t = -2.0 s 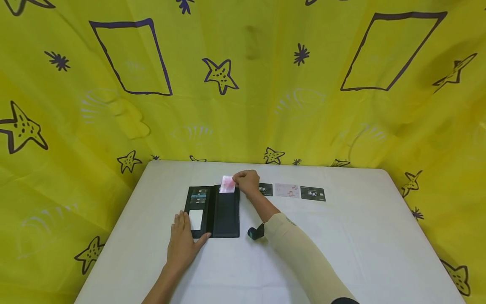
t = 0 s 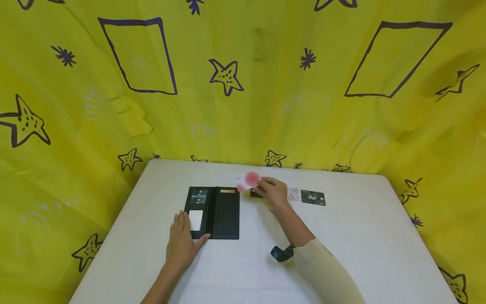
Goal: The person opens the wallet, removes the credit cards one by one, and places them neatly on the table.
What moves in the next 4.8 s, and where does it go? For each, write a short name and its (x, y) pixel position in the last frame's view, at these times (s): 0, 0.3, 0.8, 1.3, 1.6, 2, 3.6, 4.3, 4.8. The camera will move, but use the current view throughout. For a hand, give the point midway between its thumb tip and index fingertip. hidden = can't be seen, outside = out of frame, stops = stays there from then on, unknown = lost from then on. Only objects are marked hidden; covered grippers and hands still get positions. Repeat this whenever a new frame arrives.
white card with red circle: (248, 181) (259, 184) (276, 184) (294, 187) (302, 189) (317, 192) (346, 203) stops
right hand: (262, 181) (273, 183) (288, 186) (306, 190) (314, 192) (329, 197) (359, 205) stops

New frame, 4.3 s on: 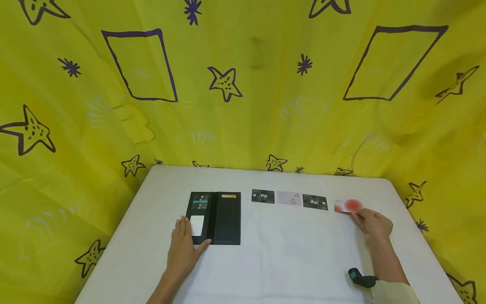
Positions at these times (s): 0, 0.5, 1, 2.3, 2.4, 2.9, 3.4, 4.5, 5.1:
right hand: (362, 209) (364, 210) (364, 208) (365, 207) (364, 206) (350, 199) (324, 194) (260, 196) (247, 193)

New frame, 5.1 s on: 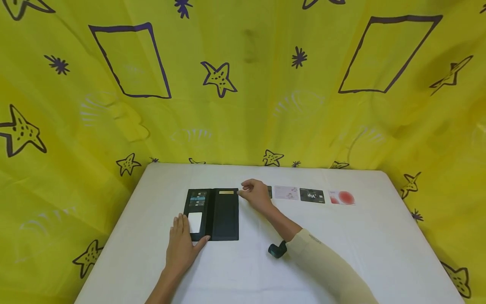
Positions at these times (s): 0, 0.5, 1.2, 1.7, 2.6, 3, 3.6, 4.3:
right hand: (244, 189) (236, 192) (234, 196) (235, 195) (236, 194) (237, 192) (238, 185) (234, 184)

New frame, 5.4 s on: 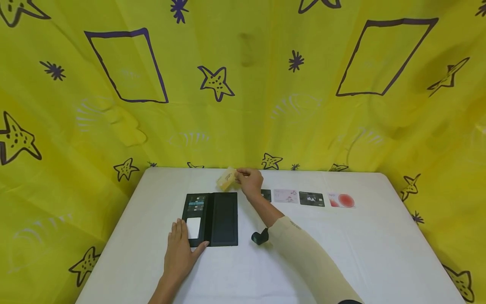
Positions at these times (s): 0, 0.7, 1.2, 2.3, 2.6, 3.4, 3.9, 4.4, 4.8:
gold card: (226, 179) (233, 186) (242, 191) (254, 207) (257, 211) stops
right hand: (240, 172) (249, 182) (257, 189) (269, 208) (272, 213) (271, 222) (270, 221) (271, 219) (268, 214)

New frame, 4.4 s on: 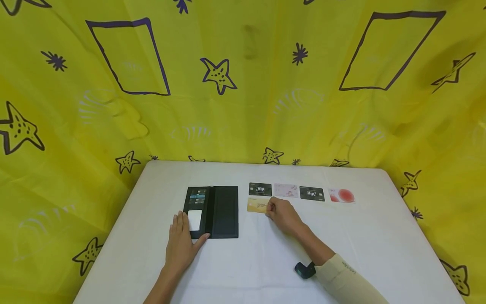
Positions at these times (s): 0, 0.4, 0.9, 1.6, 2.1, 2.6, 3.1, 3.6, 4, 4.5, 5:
right hand: (271, 213) (268, 209) (254, 202) (234, 200) (223, 200) (212, 201) (209, 199) (207, 201) (205, 204) stops

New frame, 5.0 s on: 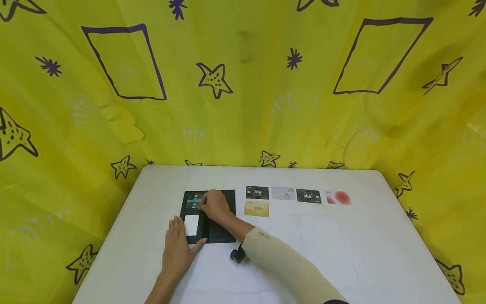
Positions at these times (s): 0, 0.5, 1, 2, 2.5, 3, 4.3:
black VIP card: (193, 205) (194, 205) (193, 204) (193, 202) (193, 201) (193, 200) (197, 188)
right hand: (202, 208) (202, 209) (203, 203) (203, 201) (201, 199) (201, 198) (210, 183)

